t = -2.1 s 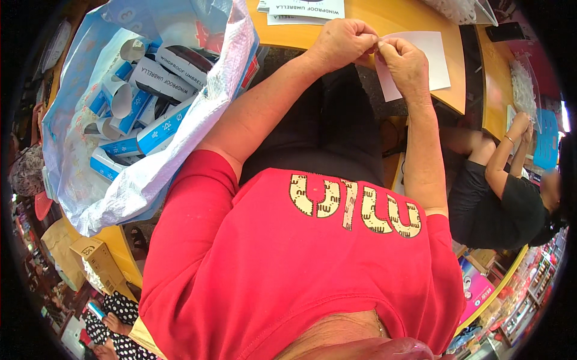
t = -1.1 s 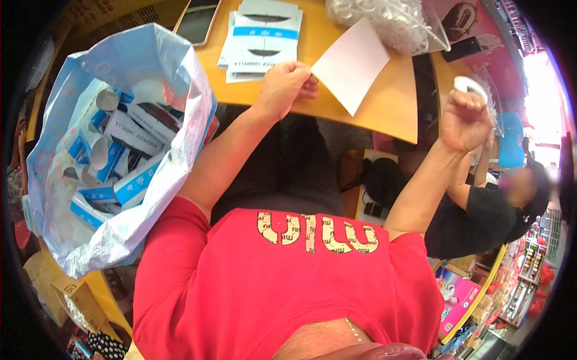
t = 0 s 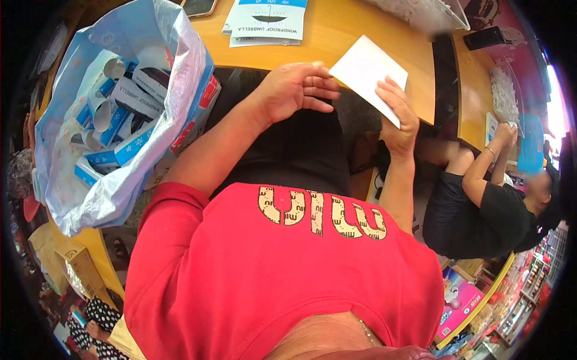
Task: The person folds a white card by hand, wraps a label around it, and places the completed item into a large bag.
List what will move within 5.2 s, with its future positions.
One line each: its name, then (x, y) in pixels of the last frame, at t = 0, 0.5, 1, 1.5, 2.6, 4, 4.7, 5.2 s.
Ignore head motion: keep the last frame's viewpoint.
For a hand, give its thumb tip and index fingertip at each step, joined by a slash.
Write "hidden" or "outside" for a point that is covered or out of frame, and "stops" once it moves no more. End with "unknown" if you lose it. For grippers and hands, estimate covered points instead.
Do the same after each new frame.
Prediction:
white printed umbrella sleeve card: (370, 76) (347, 111) (343, 120) (354, 97) (360, 104) (354, 102) (343, 97) (348, 105)
left hand: (317, 61)/(330, 74) (327, 97)/(348, 90) (293, 72)/(317, 104) (334, 94)/(338, 92) (341, 115)/(353, 105) (332, 99)/(346, 94) (315, 77)/(325, 78) (324, 83)/(338, 88)
right hand: (379, 103)/(378, 91) (373, 129)/(377, 123) (362, 145)/(366, 141) (387, 114)/(386, 115) (393, 108)/(392, 107) (386, 107)/(390, 102) (376, 109)/(376, 99) (381, 109)/(381, 105)

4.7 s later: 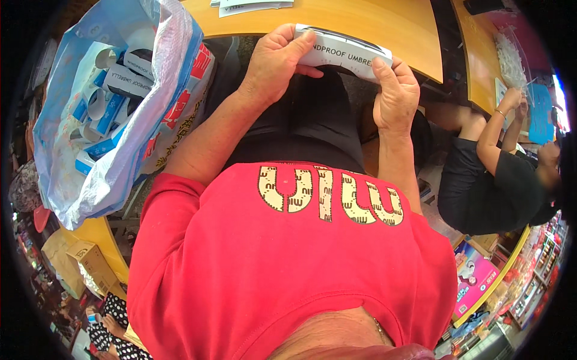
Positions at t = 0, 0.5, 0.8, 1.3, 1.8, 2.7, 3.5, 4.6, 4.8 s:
white printed umbrella sleeve card: (343, 51) (349, 59) (343, 46) (351, 57) (334, 61) (329, 54) (325, 62) (349, 62) (351, 64)
left hand: (309, 33)/(321, 34) (320, 37)/(337, 43) (306, 29)/(325, 33) (326, 42)/(340, 49) (312, 36)/(322, 44) (308, 29)/(315, 37) (322, 35)/(331, 43) (301, 29)/(320, 47) (313, 35)/(331, 43)
right hand: (379, 61)/(378, 52) (385, 63)/(385, 59) (380, 57)/(390, 47) (383, 63)/(394, 51) (373, 78)/(380, 74) (358, 72)/(363, 67) (328, 69)/(329, 56) (385, 95)/(372, 82) (375, 102)/(379, 95)

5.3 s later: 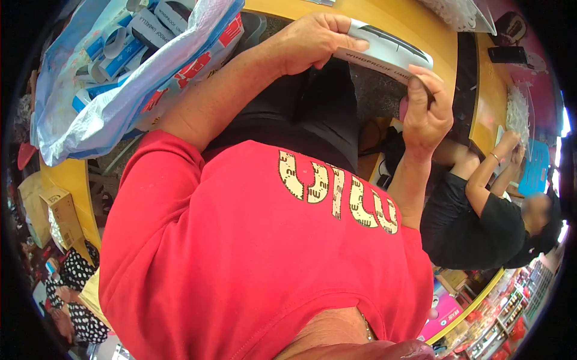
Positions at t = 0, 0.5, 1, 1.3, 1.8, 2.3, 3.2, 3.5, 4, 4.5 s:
white printed umbrella sleeve card: (384, 51) (382, 54) (381, 61) (378, 60) (380, 60) (379, 61) (385, 60) (383, 59) (382, 62) (370, 47)
left hand: (371, 48)/(373, 46) (350, 50)/(367, 48) (341, 62)/(368, 59) (339, 63)/(360, 63) (340, 64)/(366, 60) (339, 64)/(365, 63) (363, 76)/(378, 59) (366, 66)/(370, 57) (361, 56)/(372, 52) (344, 31)/(355, 32)
right hand: (412, 78)/(416, 77) (412, 69)/(418, 71) (406, 71)/(410, 76) (404, 71)/(409, 75) (405, 71)/(409, 75) (404, 72)/(407, 75) (410, 71)/(413, 75) (408, 71)/(412, 74) (405, 76)/(408, 76) (422, 85)/(431, 74)

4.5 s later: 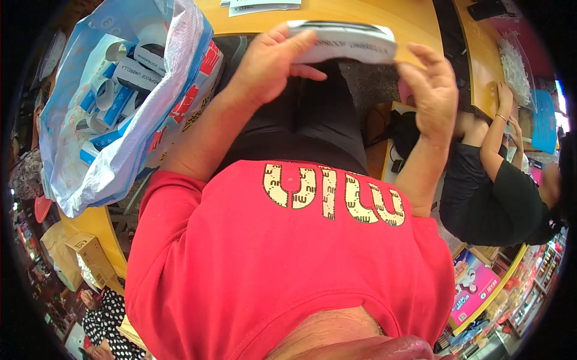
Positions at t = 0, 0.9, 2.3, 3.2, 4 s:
white printed umbrella sleeve card: (343, 42) (363, 55) (347, 58) (68, 180) hidden
left hand: (312, 34)/(325, 31) (349, 66)/(358, 57) (310, 42)/(325, 42) (38, 177)/(40, 162) (116, 132)/(120, 109)
right hand: (405, 66)/(412, 52) (370, 50)/(392, 42) (400, 72)/(389, 70) (331, 122)/(323, 115) (275, 105)/(275, 102)

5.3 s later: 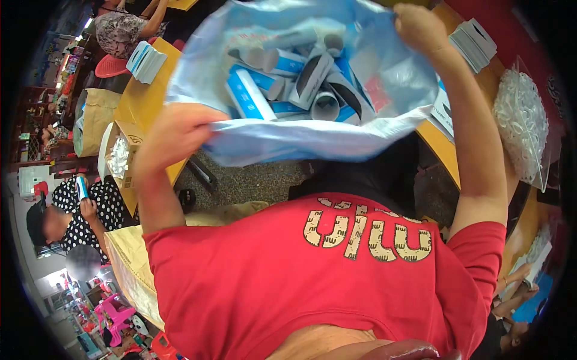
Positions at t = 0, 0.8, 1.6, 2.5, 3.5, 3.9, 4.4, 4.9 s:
white printed umbrella sleeve card: (453, 101) (453, 101) (453, 101) (453, 101) (450, 94) (492, 96) (481, 167) (484, 172)
large blue and white woven bag: (302, 83) (303, 92) (299, 101) (312, 91) stops
left hand: (195, 134)/(212, 126) (184, 125)/(197, 117) (150, 71)/(150, 73) outside (431, 114)/(429, 107) (472, 91)/(469, 88) (470, 150)/(465, 151) (465, 160)/(467, 158)
right hand: (401, 17)/(401, 16) outside (422, 12)/outside (444, 29)/(436, 21) (470, 165)/(468, 160) (477, 170)/(476, 166) (491, 184)/(490, 178) (469, 173)/(469, 168)

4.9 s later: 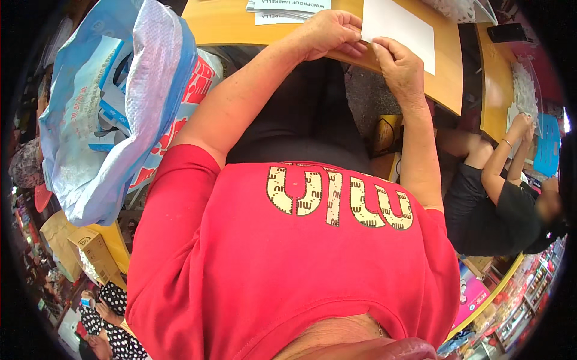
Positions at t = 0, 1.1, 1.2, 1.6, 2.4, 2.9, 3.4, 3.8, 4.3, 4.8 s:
white printed umbrella sleeve card: (399, 32) (398, 30) (399, 30) (399, 29) (397, 33) (394, 32) (396, 33) (413, 55) (403, 26) (420, 22)
white adhesive backing strip: hidden hidden hidden hidden hidden hidden (366, 44) (438, 9) outside hidden
left hand: (363, 34)/(367, 30) (364, 38)/(369, 36) (365, 39)/(369, 36) (364, 40)/(368, 38) (364, 40)/(370, 38) (364, 40)/(368, 37) (364, 42)/(370, 39) (360, 45)/(368, 46) (359, 47)/(368, 46) (360, 34)/(364, 32)
right hand: (379, 46)/(376, 40) (368, 41)/(370, 43) (368, 39)/(370, 43) (372, 40)/(372, 44) (370, 42)/(371, 44) (367, 42)/(373, 44) (374, 43)/(375, 45) (464, 5)/(457, 3) outside (395, 65)/(402, 42)

